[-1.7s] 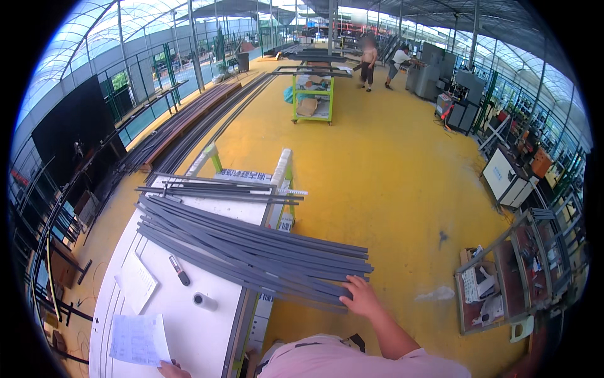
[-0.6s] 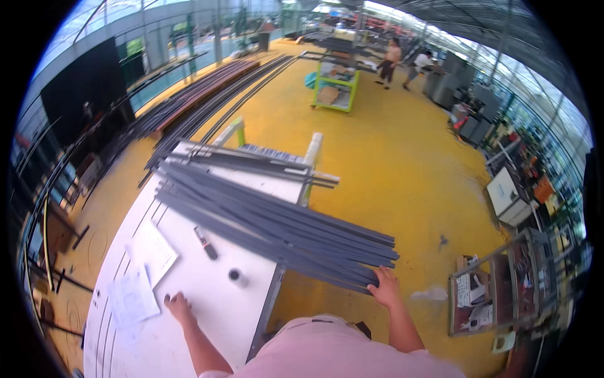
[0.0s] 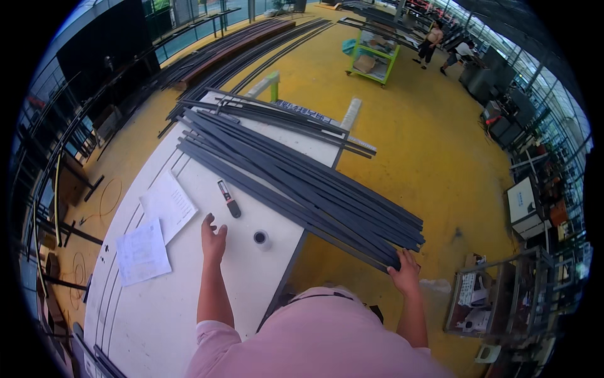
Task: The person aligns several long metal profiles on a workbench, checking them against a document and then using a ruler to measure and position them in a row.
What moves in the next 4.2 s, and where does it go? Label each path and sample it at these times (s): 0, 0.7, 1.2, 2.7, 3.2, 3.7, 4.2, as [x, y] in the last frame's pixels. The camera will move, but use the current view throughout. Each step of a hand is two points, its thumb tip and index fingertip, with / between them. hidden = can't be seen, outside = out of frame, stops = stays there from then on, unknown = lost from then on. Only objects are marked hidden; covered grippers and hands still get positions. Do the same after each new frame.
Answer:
bundle of gray metal profiles: [297, 184] [297, 184] [297, 184] [297, 184] [297, 184] [295, 186] [289, 202]
utility knife: [229, 199] [205, 180] [189, 177] stops
roll of clear film: [261, 239] [261, 239] [261, 239] [194, 163] [185, 160] stops
left hand: [224, 228]/[211, 215] [217, 192]/[219, 184] [254, 251]/[254, 219] [206, 163]/[191, 162] [195, 161]/[173, 164] [305, 241]/[307, 242] [315, 219]/[329, 224]
right hand: [390, 270]/[400, 253] [381, 275]/[391, 260] [378, 280]/[387, 261] [375, 278]/[386, 262] [375, 280]/[385, 261] [375, 219]/[381, 203] [364, 203]/[357, 208]

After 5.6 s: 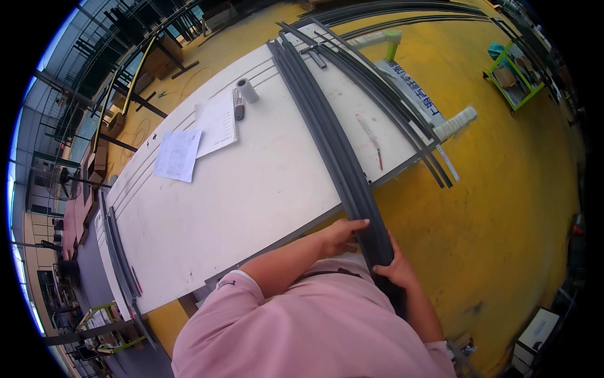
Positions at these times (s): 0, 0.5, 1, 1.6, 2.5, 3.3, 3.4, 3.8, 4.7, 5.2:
bundle of gray metal profiles: [342, 161] [345, 171] [283, 155] [264, 247] [243, 237] [283, 222] [280, 215] [267, 209] [261, 206] [261, 206]
white marker with red cap: [366, 129] [366, 129] [366, 129] [366, 129] [366, 129] [366, 129] [366, 129] [366, 129] [366, 129] [313, 93]
thin red pencil: [380, 159] [380, 159] [380, 159] [380, 159] [380, 159] [380, 159] [380, 159] [380, 159] [382, 158] [325, 108]
left hand: [365, 220]/[365, 226] [357, 200]/[374, 202] [336, 225]/[350, 209] [254, 256]/[257, 233] [256, 274]/[259, 246] [228, 247]/[235, 238] [227, 244]/[234, 235] [251, 240]/[242, 228] [273, 229]/[269, 198] [272, 233]/[265, 200]
right hand: [374, 271]/[391, 231] [380, 288]/[397, 253] [380, 276]/[395, 236] [345, 223]/[320, 207] [352, 239]/[327, 224] [294, 214]/[282, 212] [289, 210]/[277, 208] [277, 208]/[269, 199] [381, 166]/[385, 156] [326, 116]/[324, 109]

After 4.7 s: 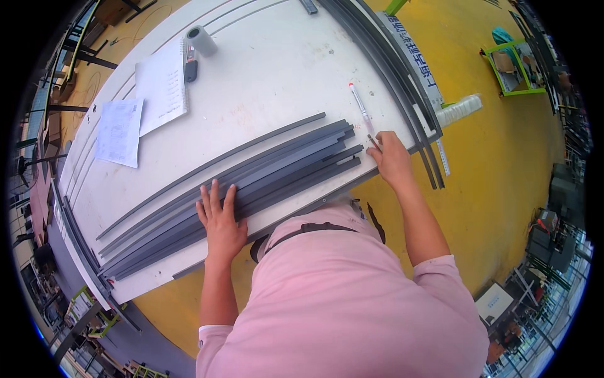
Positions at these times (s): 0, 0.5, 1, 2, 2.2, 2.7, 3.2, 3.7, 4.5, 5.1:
bundle of thin dark strips: [389, 71] [389, 71] [369, 26] outside outside [240, 6] [260, 5] [274, 3] [269, 2] [269, 2]
white marker with red cap: [360, 103] [295, 44] [263, 28] stops
thin red pencil: [374, 143] [309, 66] [285, 51] stops
left hand: [239, 221]/[231, 187] [237, 225]/[227, 187] [239, 224]/[228, 186] [244, 220]/[236, 185] [242, 223]/[237, 188] [243, 227]/[235, 190] [249, 226]/[237, 190] [242, 223]/[229, 189] [230, 219]/[219, 183] [223, 221]/[212, 185]
right hand: [370, 149]/[376, 137] [308, 77]/[306, 65] [364, 61]/[379, 42] [386, 47]/[392, 40] [360, 8]/outside [290, 2]/outside [293, 8]/outside [317, 19]/[314, 6] [397, 70]/[401, 77] [402, 67]/[411, 76]

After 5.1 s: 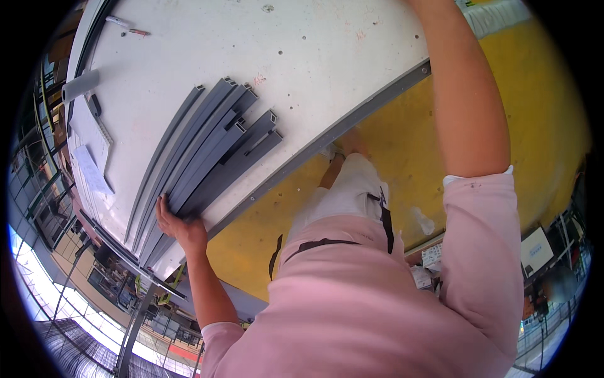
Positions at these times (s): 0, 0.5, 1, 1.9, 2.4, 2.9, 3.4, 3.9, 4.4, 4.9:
bundle of gray metal profiles: [193, 161] [193, 161] [193, 161] [193, 161] [193, 161] [193, 161] [193, 161] [170, 191] [178, 175] [177, 187]
long metal ruler: hidden hidden hidden [463, 69] outside outside hidden hidden hidden hidden
left hand: [190, 219]/[163, 195] [186, 229]/[148, 211] [170, 221]/[137, 217] [185, 224]/[154, 201] [199, 214]/[173, 189] [201, 209]/[177, 185] [202, 214]/[176, 192] [149, 206]/[136, 198] [152, 191]/[145, 183] [145, 163]/[131, 158]
right hand: outside [461, 65]/[472, 64] [410, 71]/[422, 56] [414, 123]/[382, 109] [466, 112]/[462, 106] [472, 40]/[475, 30] [477, 51]/[479, 50] [236, 143]/[208, 102] [223, 152]/[188, 128] [274, 135]/[247, 119]

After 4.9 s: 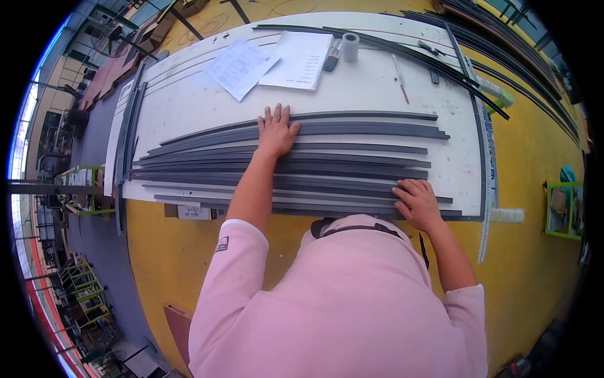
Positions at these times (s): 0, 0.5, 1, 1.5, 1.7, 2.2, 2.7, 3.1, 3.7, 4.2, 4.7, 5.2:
bundle of gray metal profiles: [288, 161] [275, 167] [284, 168] [299, 162] [297, 160] [298, 163] [297, 164] [311, 166] [319, 159] [322, 156] [316, 157] [320, 152]
left hand: [297, 123]/[286, 106] [321, 142]/[311, 122] [320, 124]/[307, 107] [318, 133]/[309, 117] [318, 131]/[310, 118] [317, 137]/[314, 126] [308, 127]/[304, 120] [307, 137]/[303, 129] [306, 129]/[304, 122] [312, 133]/[311, 127] stops
right hand: [400, 202]/[397, 183] [389, 141]/[394, 124] [408, 135]/[406, 123] [417, 136]/[415, 128] [417, 136]/[415, 131] [420, 133]/[417, 125] [427, 144]/[425, 134] [447, 160]/[449, 147] [442, 153]/[441, 145] [447, 147]/[447, 136] [446, 145]/[446, 139] [443, 153]/[443, 145]

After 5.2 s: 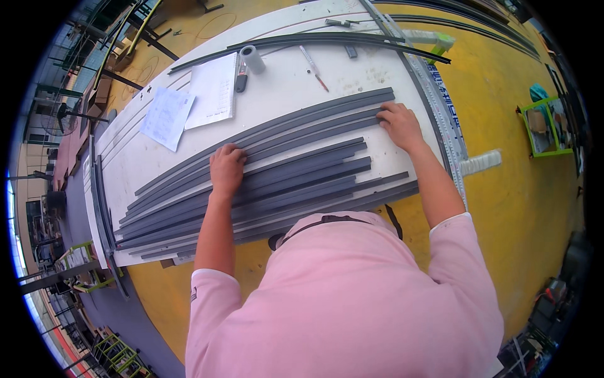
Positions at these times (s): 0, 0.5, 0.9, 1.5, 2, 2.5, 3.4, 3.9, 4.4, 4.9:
bundle of gray metal profiles: [260, 173] [259, 172] [269, 172] [282, 168] [264, 179] [256, 184] [256, 181] [258, 180] [257, 184] [269, 179]
left hand: [243, 160]/[244, 155] [244, 151]/[239, 137] [254, 157]/[246, 140] [288, 159]/[276, 143] [271, 161]/[266, 146] [234, 178]/[235, 172] [237, 173]/[235, 170] [244, 175]/[241, 173] [242, 176]/[239, 173] [263, 169]/[262, 161]
right hand: [384, 125]/[381, 117] [360, 122]/[349, 100] [361, 128]/[352, 108] [386, 125]/[380, 104] [385, 123]/[381, 103] [363, 139]/[359, 132] [371, 147]/[370, 144] [384, 134]/[382, 131] [363, 146]/[358, 134] [401, 132]/[396, 125]

